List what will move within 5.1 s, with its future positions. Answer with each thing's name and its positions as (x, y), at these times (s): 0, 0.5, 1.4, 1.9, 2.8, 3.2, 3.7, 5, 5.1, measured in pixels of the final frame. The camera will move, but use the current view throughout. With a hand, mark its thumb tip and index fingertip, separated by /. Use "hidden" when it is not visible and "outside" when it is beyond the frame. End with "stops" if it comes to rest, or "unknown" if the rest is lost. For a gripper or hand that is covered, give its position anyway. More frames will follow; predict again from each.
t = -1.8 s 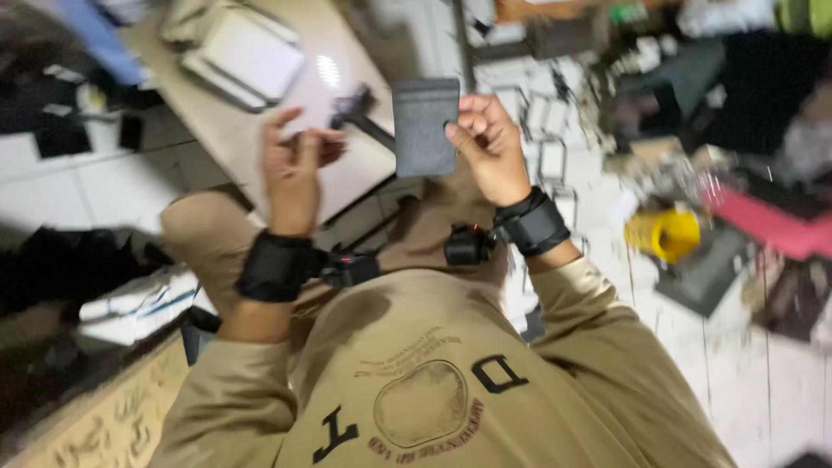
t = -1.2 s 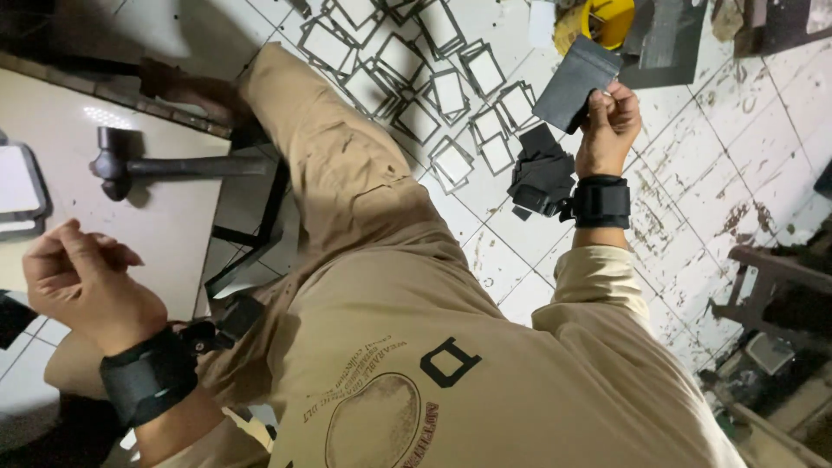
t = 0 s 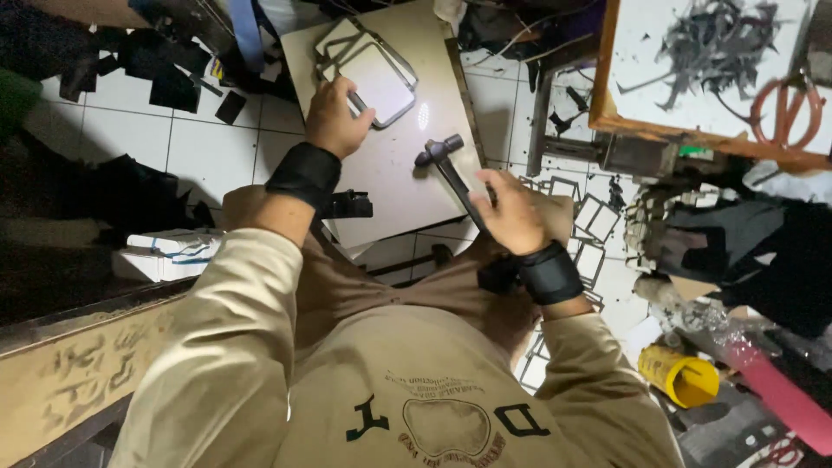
black leather panel with white card backing: (376, 82) (376, 82) (385, 107) (389, 109) (415, 186) (417, 199) stops
ball-peen hammer: (452, 178) (450, 184) (457, 176) (459, 177) (461, 162) stops
left hand: (372, 109)/(352, 88) (377, 128)/(353, 80) (373, 122)/(354, 85) (388, 139)/(370, 78) (403, 189)/(396, 178) (406, 198)/(399, 183) (414, 218)/(408, 196) stops
right hand: (473, 194)/(479, 174) (453, 198)/(453, 174) (460, 192)/(460, 166) (458, 192)/(463, 166) (437, 178)/(437, 163) (416, 181)/(417, 181) (413, 180)/(413, 175) (438, 199)/(425, 194) (441, 201)/(427, 196)

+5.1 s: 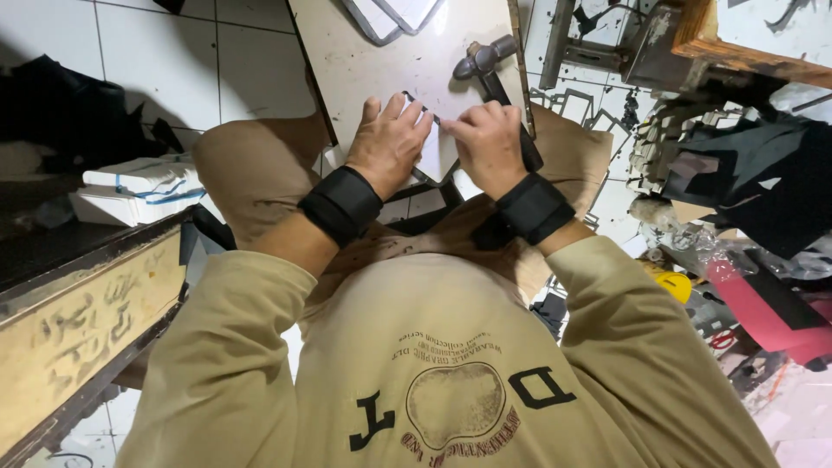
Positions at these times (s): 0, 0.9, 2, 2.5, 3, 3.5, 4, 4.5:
black leather panel with white card backing: (426, 142) (419, 134) (421, 126) (424, 131) (427, 128) (406, 132) (403, 133) (408, 123)
left hand: (414, 150)/(424, 120) (425, 164)/(438, 118) (422, 146)/(424, 92) (441, 117)/(440, 111) (433, 124)/(438, 109) (422, 143)/(420, 137) (424, 148)/(421, 137) (424, 133)/(429, 116)
right hand: (458, 135)/(442, 127) (459, 144)/(451, 136) (446, 121)/(450, 116) (455, 115)/(449, 118) (454, 111)/(456, 110) (449, 120)/(443, 109) (455, 128)/(438, 113) (452, 139)/(438, 115)

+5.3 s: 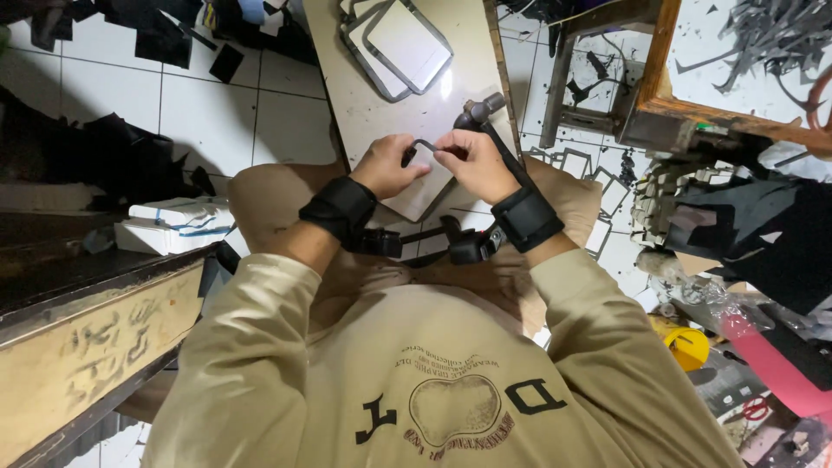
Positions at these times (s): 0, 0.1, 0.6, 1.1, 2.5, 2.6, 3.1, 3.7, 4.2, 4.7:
left hand: (428, 169)/(415, 154) (430, 169)/(411, 146) (428, 188)/(423, 164) (425, 190)/(423, 153) (423, 137)/(427, 127) (422, 154)/(418, 140) (423, 162)/(409, 149) (421, 150)/(419, 135) (421, 143)/(415, 142) (428, 187)/(420, 165)
right hand: (437, 155)/(436, 154) (436, 151)/(434, 147) (444, 153)/(429, 142) (446, 164)/(430, 151) (443, 159)/(446, 138) (443, 155)/(441, 149) (434, 150)/(431, 145) stops

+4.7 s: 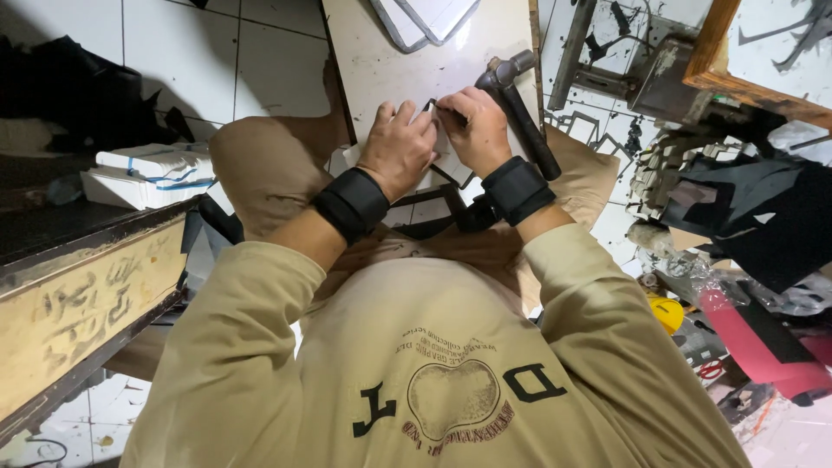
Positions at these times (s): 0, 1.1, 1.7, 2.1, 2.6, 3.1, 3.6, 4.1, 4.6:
black leather panel with white card backing: (441, 146) (443, 149) (439, 147) (439, 141) (436, 145) (438, 138) (426, 155) (427, 147) (429, 154)
left hand: (434, 157)/(427, 133) (437, 164)/(431, 134) (436, 162)/(433, 118) (437, 157)/(438, 116) (426, 156)/(433, 115) (422, 137)/(450, 119) (424, 147)/(421, 133) (433, 150)/(427, 125) (433, 160)/(437, 125)
right hand: (442, 112)/(441, 107) (455, 124)/(444, 115) (464, 138)/(450, 120) (459, 141)/(452, 128) (471, 151)/(458, 132) (478, 147)/(468, 134) (457, 156)/(460, 130) (445, 118)/(449, 113) (451, 138)/(448, 128)

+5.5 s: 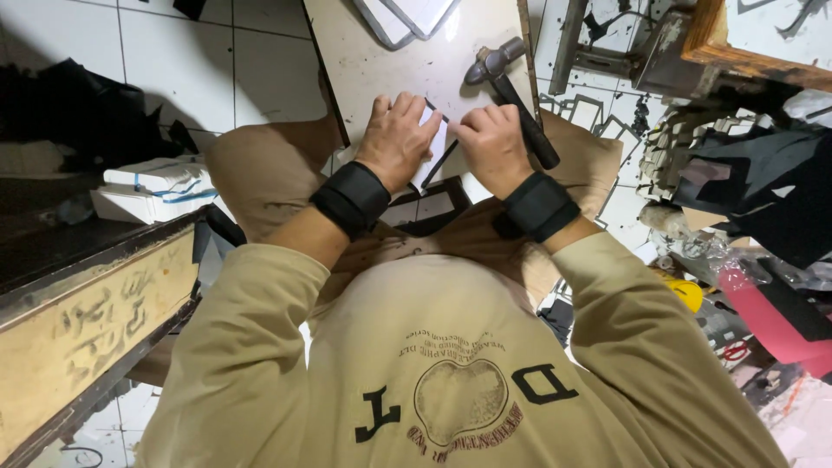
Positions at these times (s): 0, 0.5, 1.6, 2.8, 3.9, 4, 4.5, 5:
black leather panel with white card backing: (422, 147) (415, 134) (413, 113) stops
left hand: (428, 152)/(437, 114) (426, 145)/(425, 121) (428, 138)/(428, 111) (424, 142)/(420, 127) stops
right hand: (465, 135)/(451, 128) (453, 144)/(446, 136) (439, 144)/(446, 139) (429, 159)/(432, 148) (436, 158)/(432, 145) stops

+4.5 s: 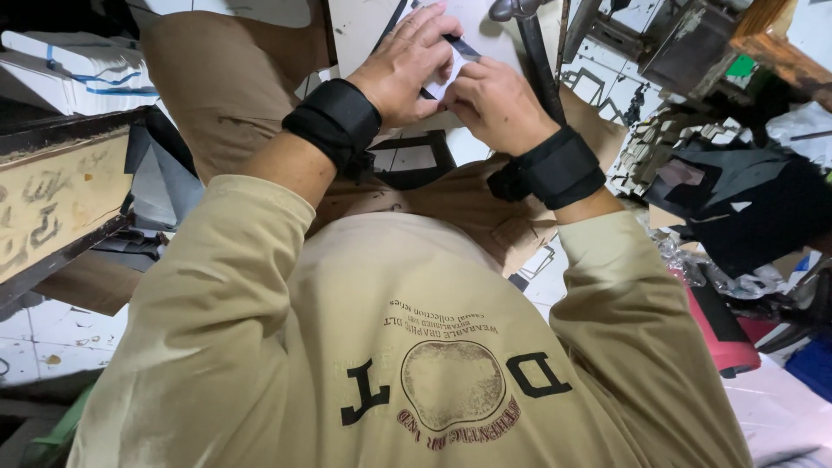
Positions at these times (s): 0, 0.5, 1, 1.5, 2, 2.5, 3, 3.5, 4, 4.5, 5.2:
black leather panel with white card backing: (433, 56) (433, 53) (430, 51) (433, 52) (427, 49) (428, 51) (429, 48) (434, 49) (522, 44) (536, 58) (491, 87)
ball-peen hammer: (536, 52) (536, 52) (536, 52) (536, 52) (532, 47) (487, 128) (496, 113) (533, 45) hidden hidden (562, 77)
left hand: (434, 97)/(437, 75) (432, 98)/(437, 77) (433, 101)/(444, 66) (437, 102)/(438, 75) (438, 99)/(432, 74) (430, 77)/(435, 70) (433, 83)/(436, 71) (434, 95)/(426, 88) (498, 12)/outside (506, 30)/outside (489, 71)/(503, 59)
right hand: (454, 108)/(451, 103) (452, 108)/(451, 101) (447, 98)/(447, 90) (459, 95)/(457, 69) (523, 53)/(536, 40) (464, 128)/(482, 116) (473, 108)/(491, 95) (523, 54)/(541, 19) (550, 44)/(550, 70) (567, 52)/(550, 65) (508, 77)/(509, 54)

